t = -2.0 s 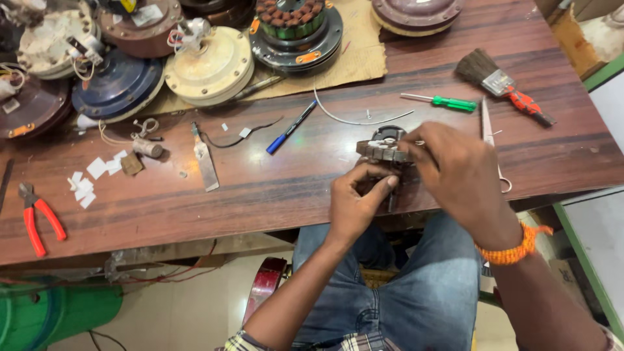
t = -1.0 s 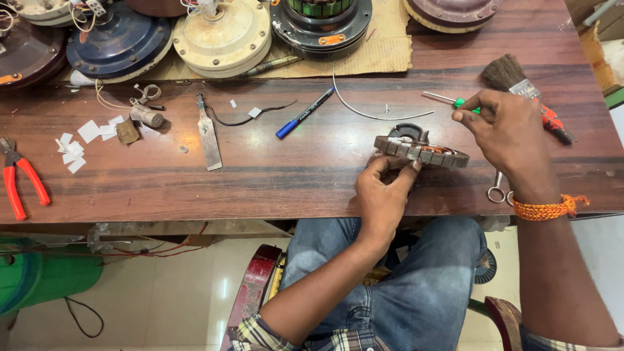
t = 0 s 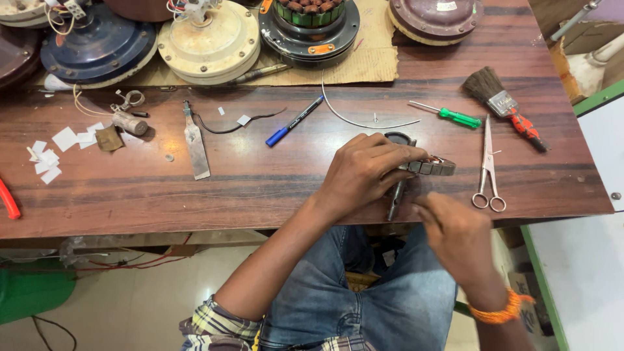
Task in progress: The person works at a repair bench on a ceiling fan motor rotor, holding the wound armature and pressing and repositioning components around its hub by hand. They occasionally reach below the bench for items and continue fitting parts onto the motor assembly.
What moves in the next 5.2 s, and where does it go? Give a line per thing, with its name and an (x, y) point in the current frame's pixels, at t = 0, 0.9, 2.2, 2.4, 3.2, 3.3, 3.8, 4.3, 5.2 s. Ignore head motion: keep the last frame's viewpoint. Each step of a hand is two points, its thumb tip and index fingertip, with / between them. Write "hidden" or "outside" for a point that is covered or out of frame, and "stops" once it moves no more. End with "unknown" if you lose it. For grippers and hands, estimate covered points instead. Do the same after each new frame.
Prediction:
left hand: (411, 178)/(425, 151) (405, 202)/(403, 195) (413, 176)/(433, 149) (414, 175)/(431, 151) (405, 176)/(424, 151) (404, 176)/(424, 153) (397, 199)/(421, 189) (402, 197)/(408, 188) (401, 183)/(394, 181)
right hand: (419, 207)/(422, 203) (450, 213)/(456, 206) (486, 141)/(485, 136) (461, 184)/(461, 177) (426, 200)/(423, 194) (420, 207)/(416, 202) (425, 221)/(415, 202) (440, 252)/(438, 236) (422, 134)/(425, 130)

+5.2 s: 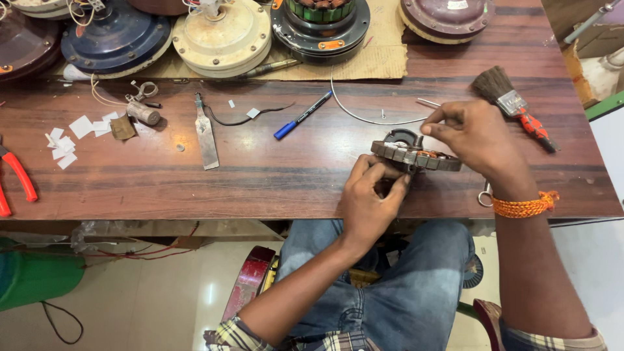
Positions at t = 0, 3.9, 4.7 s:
fan motor armature with shaft: (415, 157) (392, 154) (392, 154)
left hand: (405, 177)/(397, 175) (191, 188)/(180, 173) (182, 182)/(177, 173)
right hand: (428, 130)/(431, 126) (406, 210)/(404, 198) (413, 204)/(407, 200)

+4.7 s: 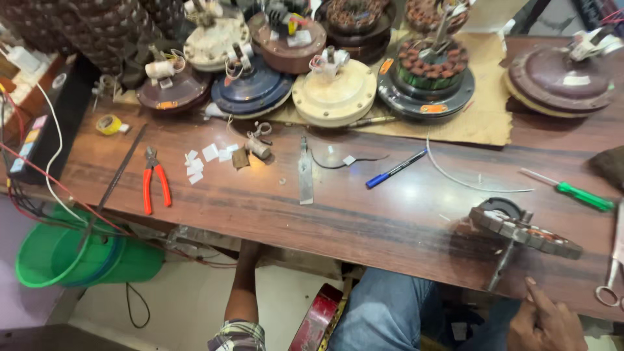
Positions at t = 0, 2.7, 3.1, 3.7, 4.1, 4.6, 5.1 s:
fan motor armature with shaft: (525, 233) (525, 233) (525, 233) (525, 233) (515, 242) stops
left hand: (276, 220)/(273, 210) (276, 233)/(272, 220) (271, 227)/(272, 217) (398, 321)/(442, 321) (501, 298)/(524, 287) (521, 282)/(515, 278) (523, 263)/(518, 265)

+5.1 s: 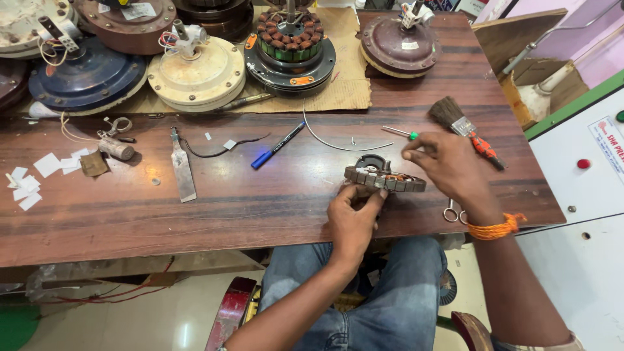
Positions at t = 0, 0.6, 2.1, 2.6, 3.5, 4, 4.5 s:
left hand: (381, 193)/(379, 196) (386, 197)/(401, 166) (368, 203)/(388, 198) (383, 205)/(375, 198) (381, 196)/(373, 196) (385, 199)/(410, 164) (378, 191)/(402, 157)
right hand: (405, 155)/(407, 151) (423, 200)/(425, 194) (393, 228)/(387, 213) (408, 209)/(414, 203) (405, 159)/(406, 156) (426, 203)/(428, 197) (397, 211)/(391, 203)

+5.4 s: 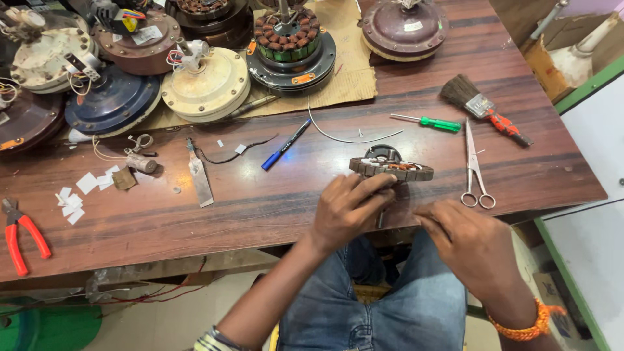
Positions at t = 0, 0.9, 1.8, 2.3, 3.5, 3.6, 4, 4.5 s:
left hand: (380, 205)/(387, 194) (394, 184)/(384, 181) (387, 198)/(408, 167) (378, 202)/(381, 192) (392, 179)/(386, 183) (392, 181)/(384, 185) (393, 181)/(373, 190) (385, 183)/(409, 147)
right hand: (419, 219)/(424, 211) (418, 149)/(423, 146) (403, 203)/(399, 196) (427, 220)/(431, 213) (417, 157)/(419, 158) (417, 157)/(419, 160) (430, 154)/(431, 153) (458, 167)/(455, 165)

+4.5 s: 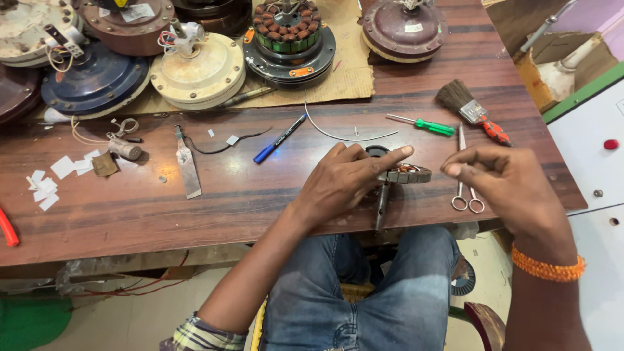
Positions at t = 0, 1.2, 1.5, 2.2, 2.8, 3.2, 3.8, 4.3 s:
left hand: (378, 183)/(405, 147) (379, 183)/(406, 138) (376, 181)/(406, 143) (386, 209)/(378, 196) (389, 192)/(376, 190) (390, 188)/(386, 184) (381, 188)/(390, 136) (381, 189)/(403, 139)
right hand: (451, 171)/(448, 169) (421, 199)/(417, 187) (410, 209)/(395, 192) (427, 231)/(432, 222) (400, 143)/(403, 138) (411, 144)/(412, 142) (424, 199)/(425, 189) (422, 202)/(424, 196)

